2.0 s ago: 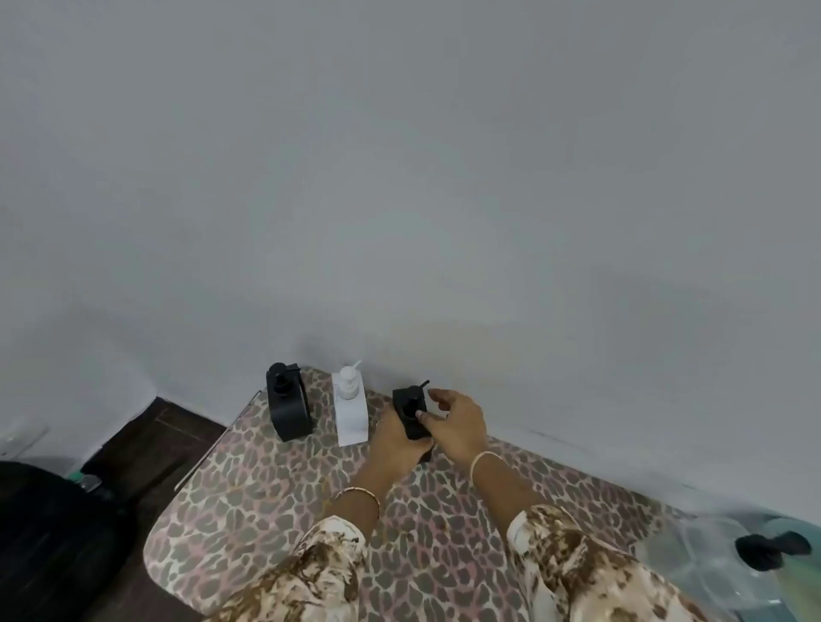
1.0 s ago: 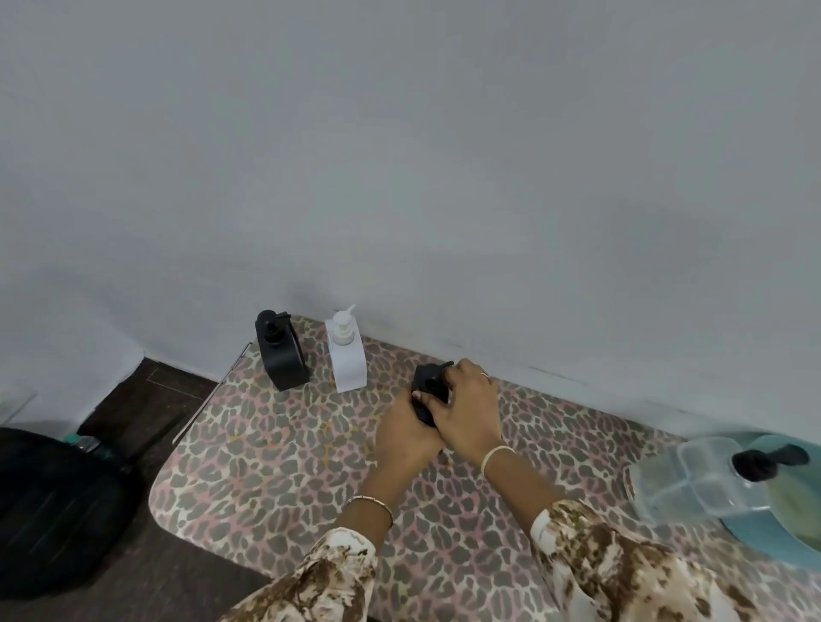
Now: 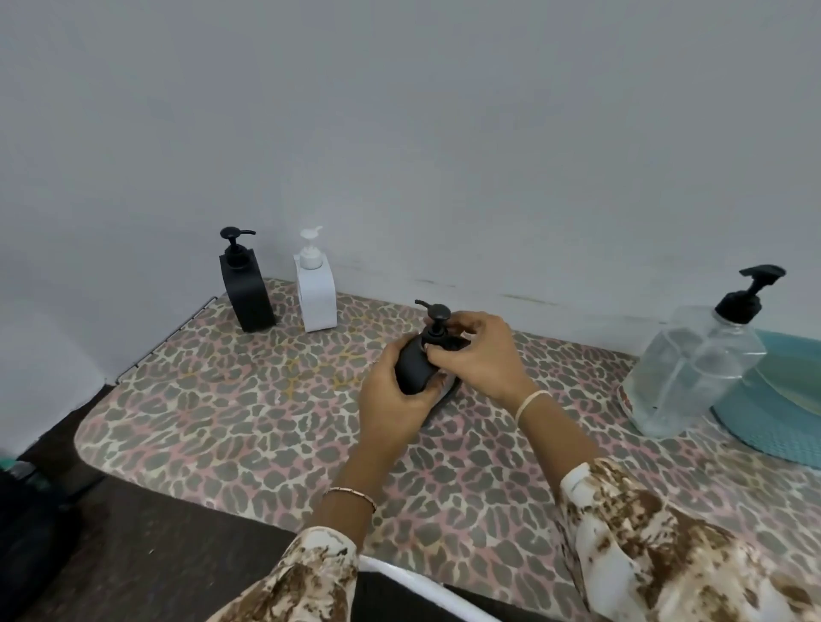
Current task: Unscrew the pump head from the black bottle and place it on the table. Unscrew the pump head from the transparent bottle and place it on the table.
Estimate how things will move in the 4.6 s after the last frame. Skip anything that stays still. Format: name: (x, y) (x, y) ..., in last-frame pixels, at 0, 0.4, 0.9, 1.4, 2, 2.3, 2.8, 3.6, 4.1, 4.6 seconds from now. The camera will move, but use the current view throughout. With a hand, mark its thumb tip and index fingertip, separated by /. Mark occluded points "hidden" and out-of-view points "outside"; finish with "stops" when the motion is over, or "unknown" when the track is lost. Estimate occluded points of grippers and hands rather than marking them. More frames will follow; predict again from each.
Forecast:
black square bottle with clear window: (422, 367) (425, 373) (428, 377) (426, 380) (426, 383) (428, 380) (434, 381) (434, 381) (440, 387) (440, 387)
small black pump head with short stem: (437, 324) (434, 324) (435, 325) (435, 327) (435, 324) (435, 326) (464, 303) (574, 424) (600, 437) (600, 437)
left hand: (445, 373)/(417, 333) (441, 375)/(405, 324) (434, 391)/(387, 335) (431, 394)/(388, 340) (430, 394)/(389, 341) (430, 395)/(388, 342) (432, 396)/(387, 342) (431, 400)/(390, 345) (453, 390)/(382, 336) (655, 384)/(619, 310)
right hand: (429, 348)/(428, 333) (413, 344)/(440, 326) (422, 344)/(443, 315) (412, 343)/(441, 309) (412, 343)/(432, 316) (427, 346)/(422, 314) (446, 309)/(462, 277) (566, 426)/(589, 430) (644, 387)/(677, 369) (714, 302)/(751, 294)

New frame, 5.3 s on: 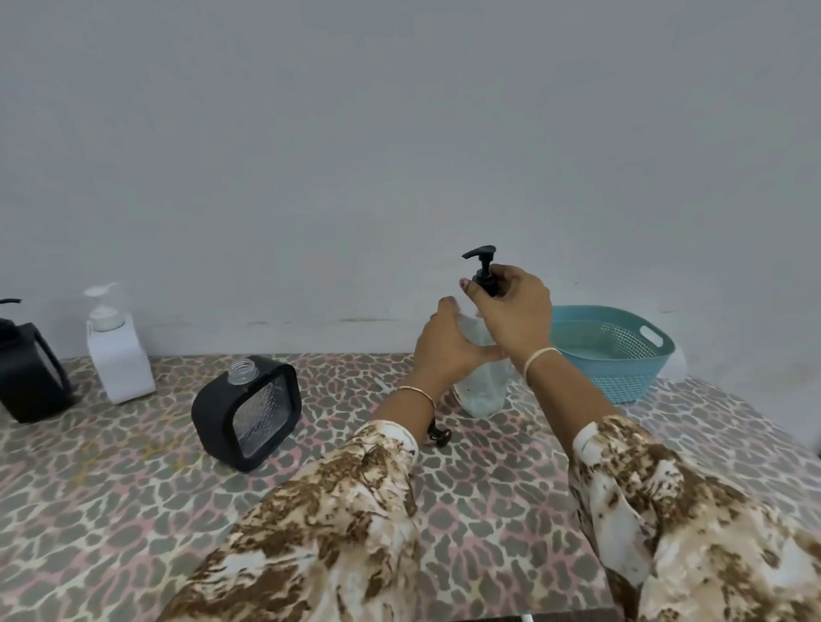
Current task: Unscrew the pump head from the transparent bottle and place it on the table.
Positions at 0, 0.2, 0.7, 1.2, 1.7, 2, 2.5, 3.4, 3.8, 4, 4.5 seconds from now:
large transparent bottle: (482, 360) (474, 366) (472, 368) (471, 367) (470, 367) (469, 367) (469, 367) (472, 369) (466, 377) stops
black pump head with long clear tube: (486, 278) (489, 276) (482, 282) (482, 282) (482, 279) (482, 280) (482, 278) (545, 192) (541, 172) (513, 185) (444, 376)
left hand: (509, 349)/(460, 312) (509, 352)/(457, 302) (502, 358)/(451, 304) (499, 359)/(447, 304) (502, 360)/(445, 302) (500, 358)/(446, 304) (500, 359)/(444, 303) (500, 364)/(430, 303) (397, 410)/(375, 372) (366, 444)/(356, 414) (355, 461)/(349, 438)
right hand: (463, 278)/(475, 275) (472, 283)/(475, 278) (456, 295)/(474, 280) (445, 285)/(478, 275) (456, 287)/(488, 278) (456, 285)/(474, 273) (456, 278)/(486, 272) (523, 185)/(542, 177) (514, 169)/(545, 154) (484, 188)/(517, 169) (411, 388)/(428, 371)

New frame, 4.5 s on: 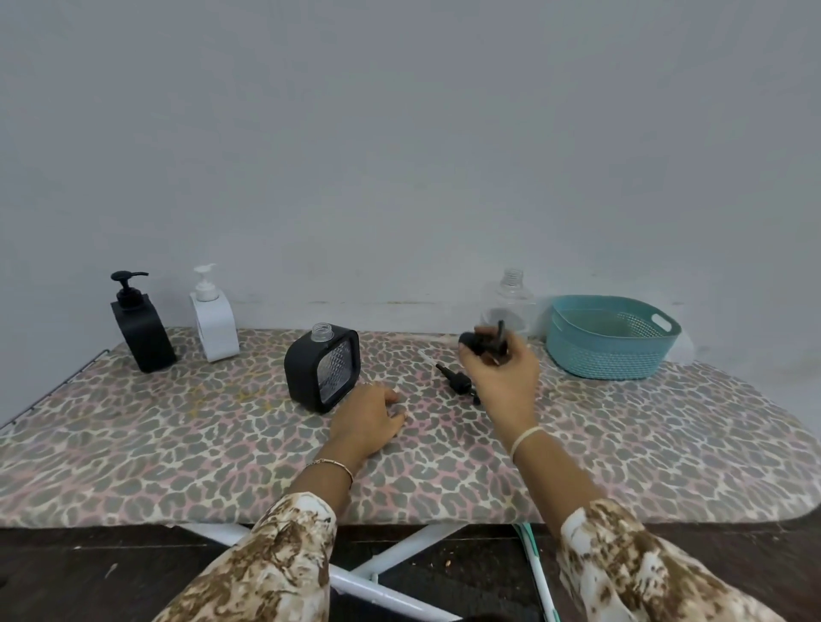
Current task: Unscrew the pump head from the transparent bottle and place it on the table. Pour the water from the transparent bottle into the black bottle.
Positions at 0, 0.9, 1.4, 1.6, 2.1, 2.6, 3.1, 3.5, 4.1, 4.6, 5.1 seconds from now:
large transparent bottle: (508, 323) (508, 323) (504, 325) (503, 325) (479, 302) (395, 313) (369, 338) (370, 349) (370, 350) (371, 336) (371, 331)
black pump head with long clear tube: (482, 342) (459, 405) stops
left hand: (407, 410)/(401, 394) (403, 397)/(403, 386) (404, 393)/(403, 389) (405, 393)/(403, 388) (376, 362)/(380, 358) (331, 374)/(281, 319) (327, 373)/(306, 329) stops
right hand: (460, 345)/(473, 332) (482, 338)/(553, 319) (473, 328)/(520, 319) (482, 323)/(519, 318) (459, 296)/(496, 285) (384, 306)/(413, 290) (365, 343)/(382, 314) (379, 360)/(382, 323) (383, 364)/(381, 330) (388, 356)/(382, 322) (391, 352)/(382, 321)

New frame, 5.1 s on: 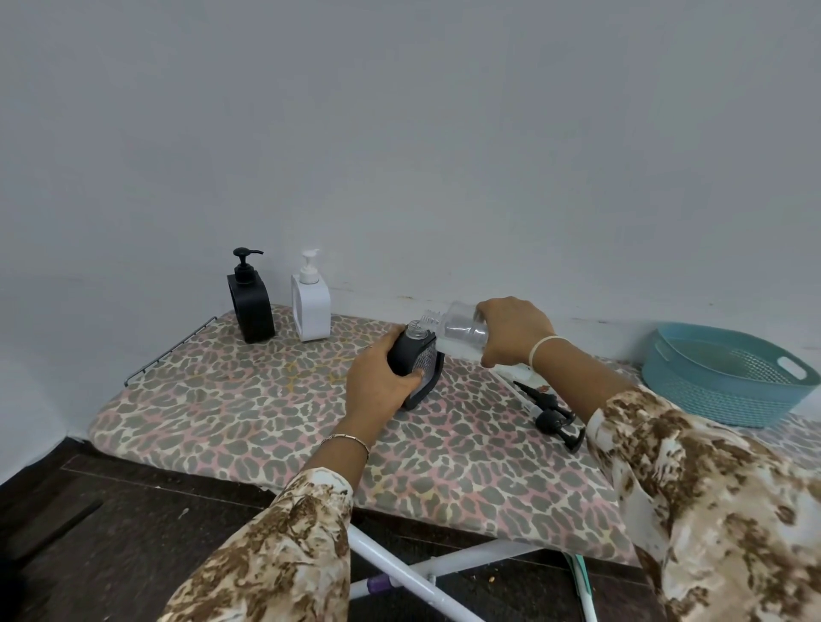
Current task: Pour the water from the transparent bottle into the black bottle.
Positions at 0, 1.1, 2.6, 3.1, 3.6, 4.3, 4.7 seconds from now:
left hand: (421, 372)/(404, 322) (422, 399)/(403, 325) stops
right hand: (489, 358)/(481, 325) (495, 345)/(479, 322) (494, 339)/(479, 322) (497, 335)/(479, 321) stops

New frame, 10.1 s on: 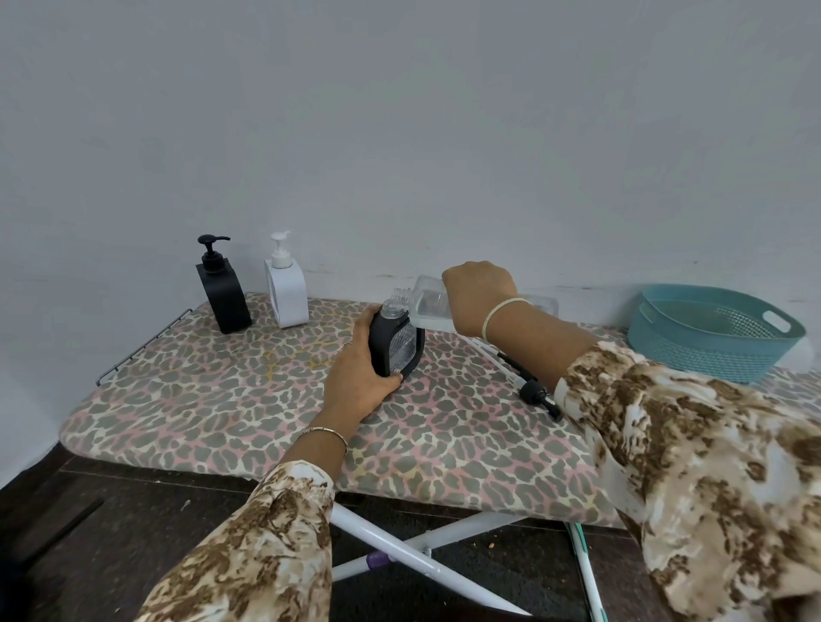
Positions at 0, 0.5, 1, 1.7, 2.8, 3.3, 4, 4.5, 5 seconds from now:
large transparent bottle: (473, 307) (474, 305) (474, 305) (475, 306) (474, 307) (468, 321) (474, 301) (471, 326) (476, 327)
left hand: (402, 378)/(377, 305) (402, 378)/(376, 305) (402, 377)/(376, 305) (402, 377)/(377, 305) (402, 378)/(377, 305) (404, 376)/(378, 305) (398, 379)/(379, 307) (402, 377)/(377, 307) (397, 375)/(358, 305)
right hand: (470, 297)/(455, 291) (468, 296)/(455, 291) (470, 296)/(457, 294) (471, 297)/(456, 294) (471, 297)/(457, 295) (474, 325)/(464, 308) (449, 304)/(476, 277) (446, 324)/(474, 304) (456, 362)/(501, 312)

